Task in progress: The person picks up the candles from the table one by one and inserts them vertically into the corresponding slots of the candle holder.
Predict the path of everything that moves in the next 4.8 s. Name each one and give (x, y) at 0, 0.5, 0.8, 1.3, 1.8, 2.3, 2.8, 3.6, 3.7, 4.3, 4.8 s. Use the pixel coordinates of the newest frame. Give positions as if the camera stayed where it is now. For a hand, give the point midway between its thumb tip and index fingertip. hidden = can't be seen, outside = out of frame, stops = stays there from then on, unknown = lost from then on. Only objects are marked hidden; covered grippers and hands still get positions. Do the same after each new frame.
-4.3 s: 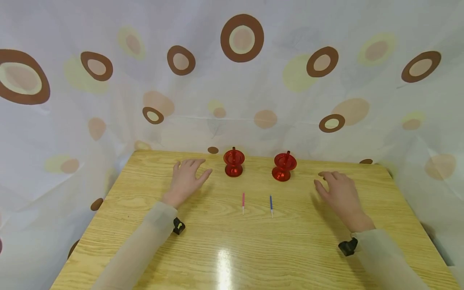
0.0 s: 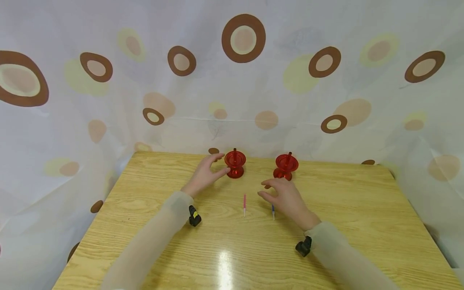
pink birthday candle: (245, 205) (245, 205) (245, 205) (245, 205) (245, 205) (245, 205) (245, 206) (243, 202) (243, 202) (243, 203) (245, 194)
right hand: (265, 187) (260, 190) (258, 192) (255, 195) (254, 199) (252, 200) (250, 204) (250, 205) (250, 205) (252, 206) (253, 195)

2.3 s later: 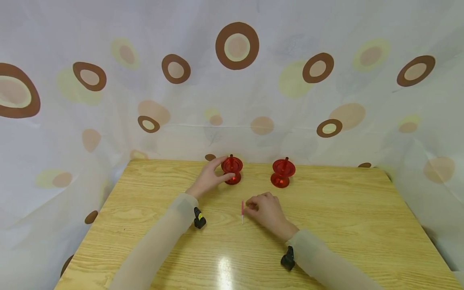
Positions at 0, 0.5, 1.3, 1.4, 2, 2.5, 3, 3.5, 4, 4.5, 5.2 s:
pink birthday candle: (242, 212) (242, 212) (241, 208) (241, 208) (240, 210) (242, 200) (241, 185) (241, 173) (238, 163) (234, 155) (231, 144)
right hand: (250, 206) (247, 210) (247, 211) (248, 211) (250, 212) (250, 201) (249, 189) (247, 176) (242, 164) (238, 156) (235, 146)

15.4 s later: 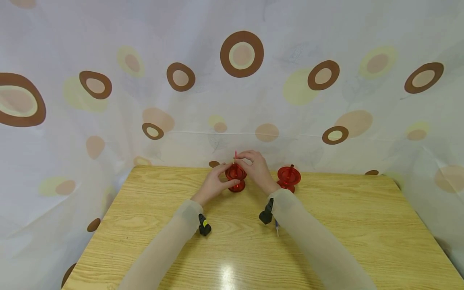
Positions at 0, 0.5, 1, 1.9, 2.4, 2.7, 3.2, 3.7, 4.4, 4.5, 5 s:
left hand: (241, 170) (240, 170) (237, 172) (238, 186) (243, 193) (247, 196) (257, 201) (266, 209) (275, 212) (276, 213) (279, 215)
right hand: (240, 159) (246, 158) (255, 164) (276, 179) (287, 183) (292, 183) (300, 183) (303, 181) (303, 178) (303, 177) (299, 173)

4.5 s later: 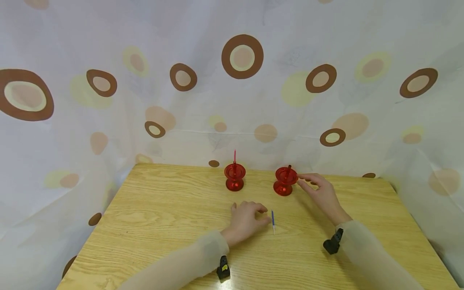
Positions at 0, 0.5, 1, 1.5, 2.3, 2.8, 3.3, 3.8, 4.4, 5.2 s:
blue birthday candle: (273, 221) (273, 221) (273, 221) (274, 221) (276, 219) (273, 218) (267, 215) (265, 213) (267, 207) (270, 186)
left hand: (273, 212) (276, 214) (278, 215) (278, 219) (282, 218) (276, 218) (268, 216) (266, 213) (268, 206) (274, 187)

